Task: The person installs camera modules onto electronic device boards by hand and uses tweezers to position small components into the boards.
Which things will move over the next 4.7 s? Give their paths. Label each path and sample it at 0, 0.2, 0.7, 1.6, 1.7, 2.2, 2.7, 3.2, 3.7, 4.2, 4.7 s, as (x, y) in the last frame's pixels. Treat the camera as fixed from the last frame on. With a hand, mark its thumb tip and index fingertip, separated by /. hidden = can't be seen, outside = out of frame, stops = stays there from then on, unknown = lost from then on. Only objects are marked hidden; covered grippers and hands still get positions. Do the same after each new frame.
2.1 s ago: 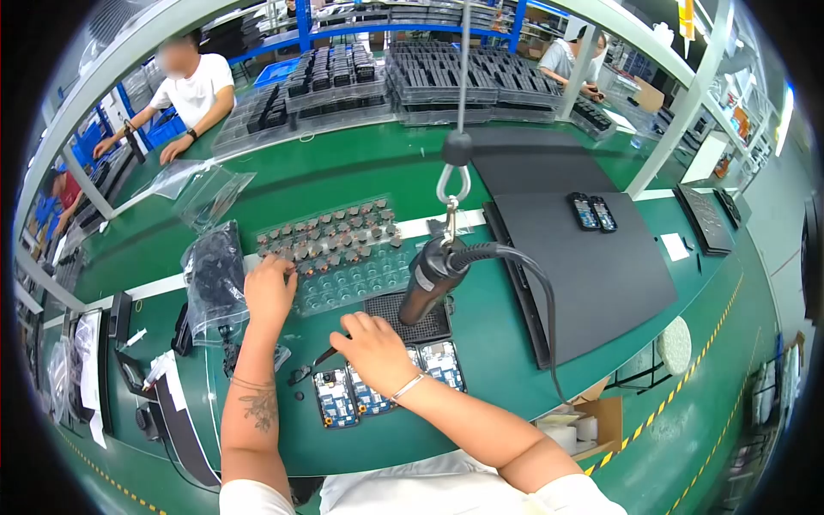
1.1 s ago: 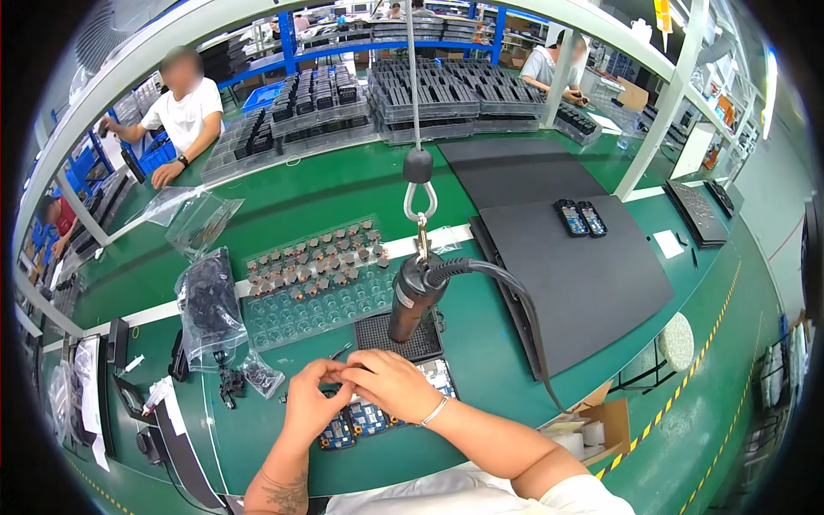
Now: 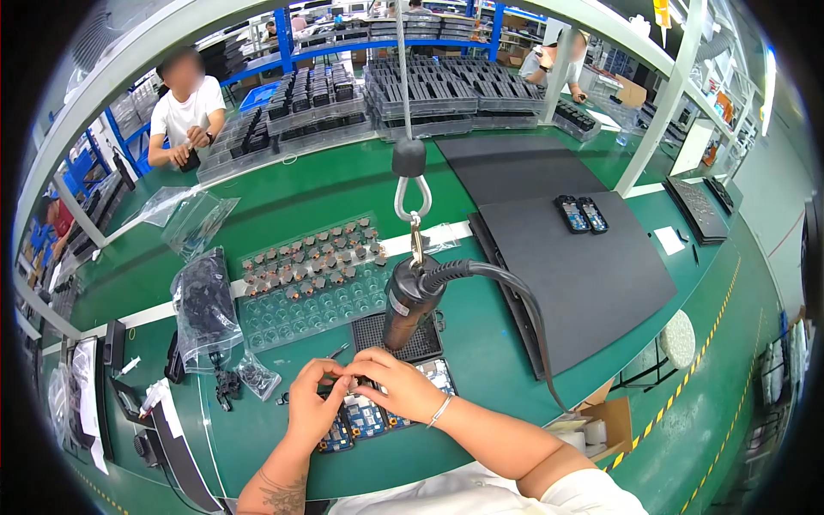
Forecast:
round black lens cap: hidden hidden hidden (351, 386) (353, 387) (363, 370) (356, 378) (352, 380) (352, 386) stops
left hand: (346, 379)/(339, 371) (344, 378)/(340, 372) (345, 378)/(343, 376) (340, 379)/(335, 376) (340, 378)/(339, 373) (358, 392)/(345, 364) (353, 389)/(343, 369) (334, 387)/(325, 381) (345, 425)/(353, 409) (337, 424)/(351, 402) (338, 420)/(350, 401)

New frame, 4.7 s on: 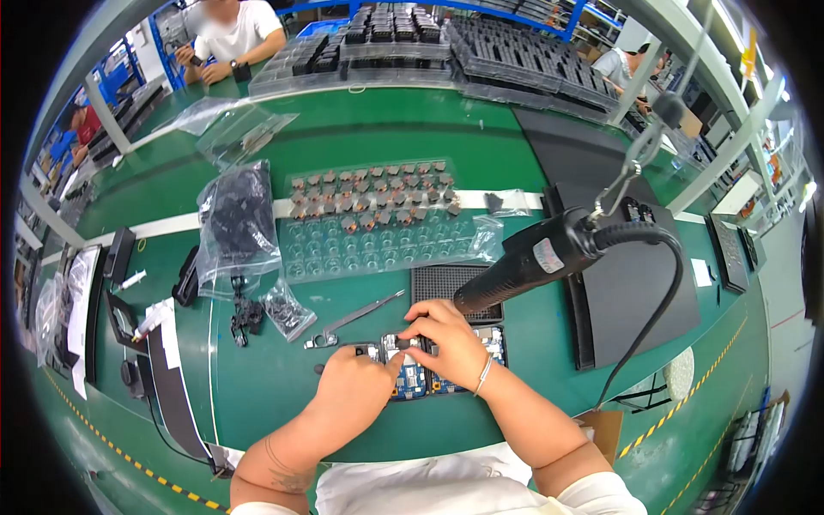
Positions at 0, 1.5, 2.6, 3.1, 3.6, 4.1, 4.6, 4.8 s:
left hand: (380, 377)/(396, 357) (389, 369)/(396, 360) (391, 373)/(398, 359) (401, 370)/(400, 356) (387, 366)/(394, 355) (395, 353)/(387, 339) (393, 350)/(389, 338) (391, 349)/(384, 342)

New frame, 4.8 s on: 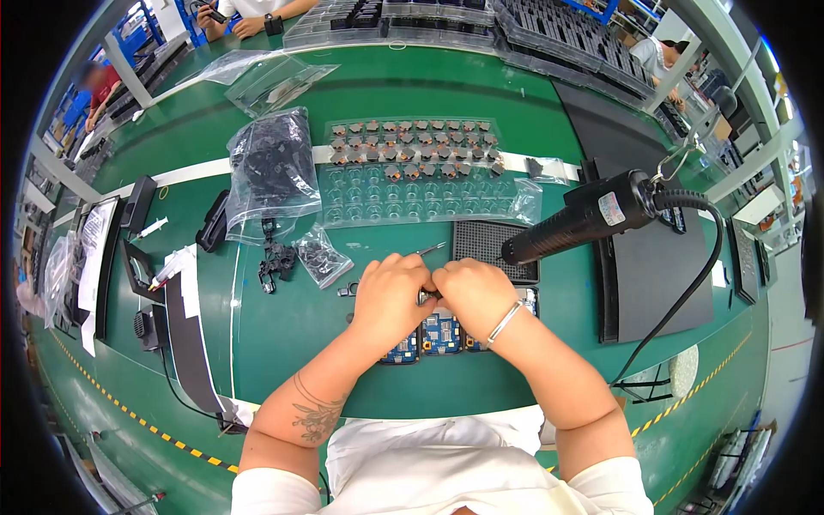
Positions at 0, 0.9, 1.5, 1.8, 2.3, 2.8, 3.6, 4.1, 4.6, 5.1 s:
small camera module: hidden hidden (392, 173) (392, 173) (392, 173) (418, 207) (471, 279) (477, 261) (489, 256) (467, 272)
round black lens cap: (435, 295) (440, 293) (426, 267) (419, 277) (419, 277) (419, 277) (419, 277) (419, 277) hidden hidden
round black lens cap: hidden hidden (392, 171) (392, 171) (392, 171) (419, 204) (474, 277) (478, 258) (495, 254) (468, 270)
black stick tool: hidden hidden (442, 269) (431, 276) hidden hidden hidden hidden hidden (486, 278)
left hand: (429, 302)/(423, 294) (429, 302)/(427, 291) (372, 249)/(362, 251) (369, 253)/(364, 252) (389, 247)/(387, 244) (394, 250)/(393, 246) unknown
right hand: (447, 294)/(445, 290) (442, 297)/(445, 285) (432, 274)/(420, 260) (441, 277)/(411, 268) (471, 224)/(460, 192) (387, 179)/(399, 165) (487, 271)/(458, 269) (485, 267)/(462, 244) (488, 266)/(476, 249) (465, 284)/(460, 261)

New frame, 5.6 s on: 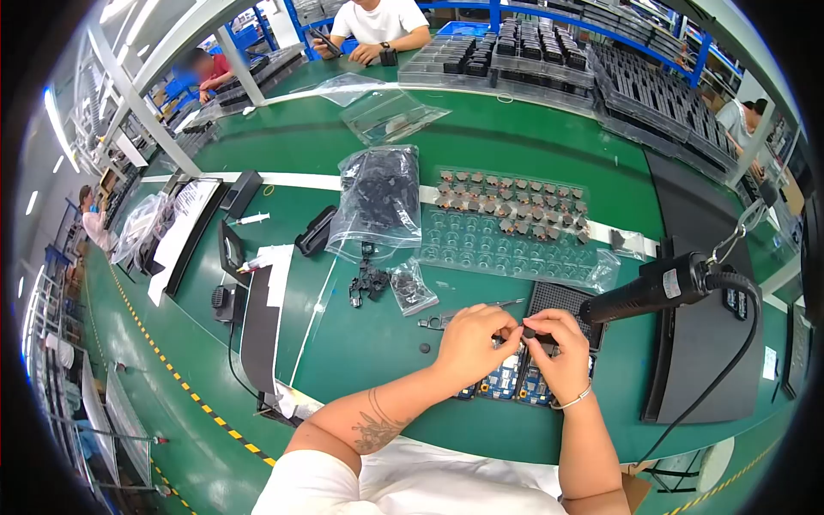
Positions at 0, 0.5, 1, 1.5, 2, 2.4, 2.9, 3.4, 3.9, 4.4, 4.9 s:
small camera module: (529, 333) (527, 333) (522, 337) (524, 335) (522, 337) (524, 335) (528, 331) (544, 332) (553, 334) (548, 346) (557, 344)
round black lens cap: (528, 332) (525, 332) (520, 333) (522, 332) (520, 333) (520, 333) (523, 328) (500, 308) (478, 288) stops
black stick tool: (546, 340) hidden hidden hidden hidden hidden (551, 340) hidden hidden hidden (576, 347)
left hand: (517, 334)/(508, 331) (526, 344)/(524, 325) (521, 343)/(516, 328) (522, 342)/(518, 329) (520, 344)/(518, 330) (521, 344)/(517, 330) (519, 338)/(516, 323) (495, 314)/(503, 296) (529, 356)/(531, 350) (533, 352)/(533, 345) (528, 367)/(531, 361)
right hand: (527, 341)/(528, 322) (526, 342)/(533, 324) (524, 346)/(532, 334) (526, 345)/(535, 335) (525, 347)/(533, 336) (523, 345)/(534, 334) (528, 340)/(536, 326) (537, 342)/(543, 321) (555, 344)/(553, 325) (544, 358)/(545, 336) (558, 356)/(556, 337)

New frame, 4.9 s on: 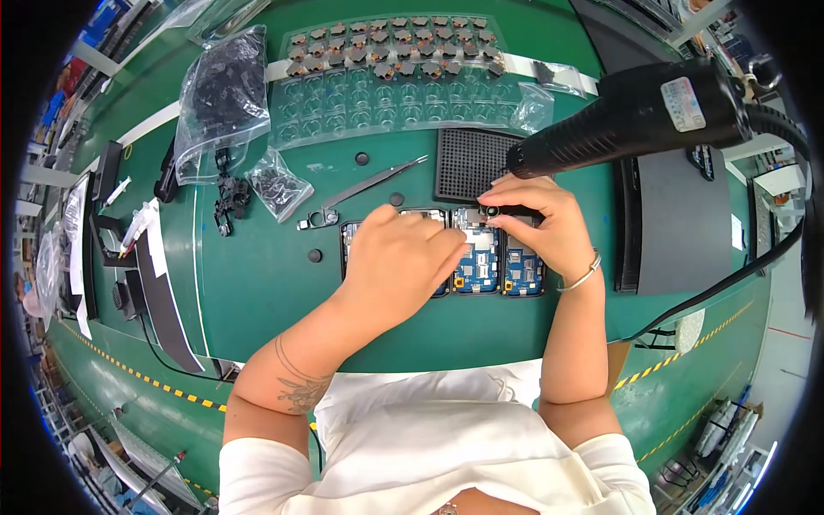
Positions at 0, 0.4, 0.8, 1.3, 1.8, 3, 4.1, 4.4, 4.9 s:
left hand: (454, 250)/(456, 242) (462, 279)/(468, 253) (454, 274)/(464, 245) (460, 272)/(466, 243) (446, 275)/(470, 237) (469, 271)/(470, 236) (473, 263)/(479, 237) (470, 253)/(477, 226) (478, 265)/(477, 248)
right hand: (495, 226)/(486, 201) (487, 239)/(481, 215) (486, 237)/(478, 214) (482, 239)/(475, 213) (486, 237)/(477, 212) (487, 232)/(477, 213) (496, 234)/(485, 205) (505, 231)/(504, 210) (506, 223)/(500, 207)

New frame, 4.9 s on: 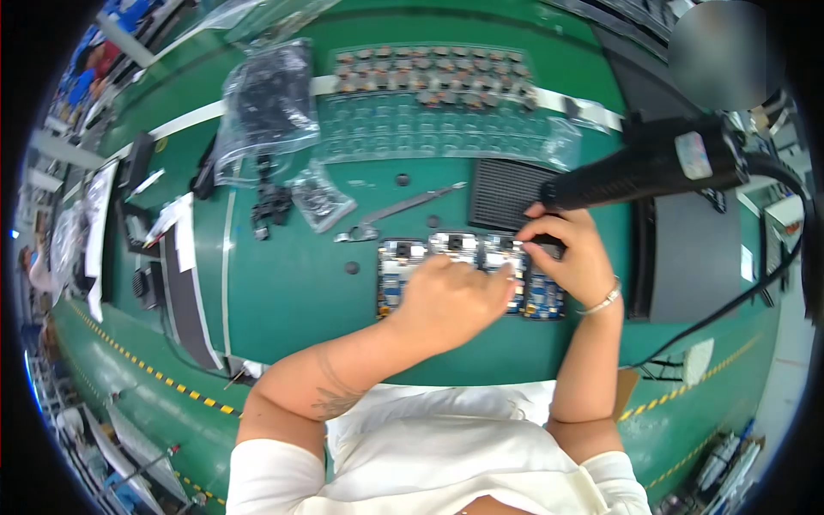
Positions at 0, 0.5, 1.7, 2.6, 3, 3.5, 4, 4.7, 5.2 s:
black stick tool: (547, 241) (537, 236) (535, 233) (580, 208) (587, 207) stops
left hand: (507, 287)/(507, 272) (505, 280)/(496, 275) (492, 270)/(501, 244) (408, 179)/(403, 166) (402, 190)/(407, 171) (426, 230)/(443, 221) (423, 226)/(430, 219) (340, 285)/(351, 261) (256, 269)/(254, 262)
right hand: (533, 249)/(529, 235) (522, 246)/(522, 233) (524, 244)/(527, 226) (563, 208)/(572, 188) (571, 201)/(578, 184) (572, 201)/(577, 184) (573, 200)/(577, 186) (570, 199)/(574, 188) (571, 198)/(578, 181)

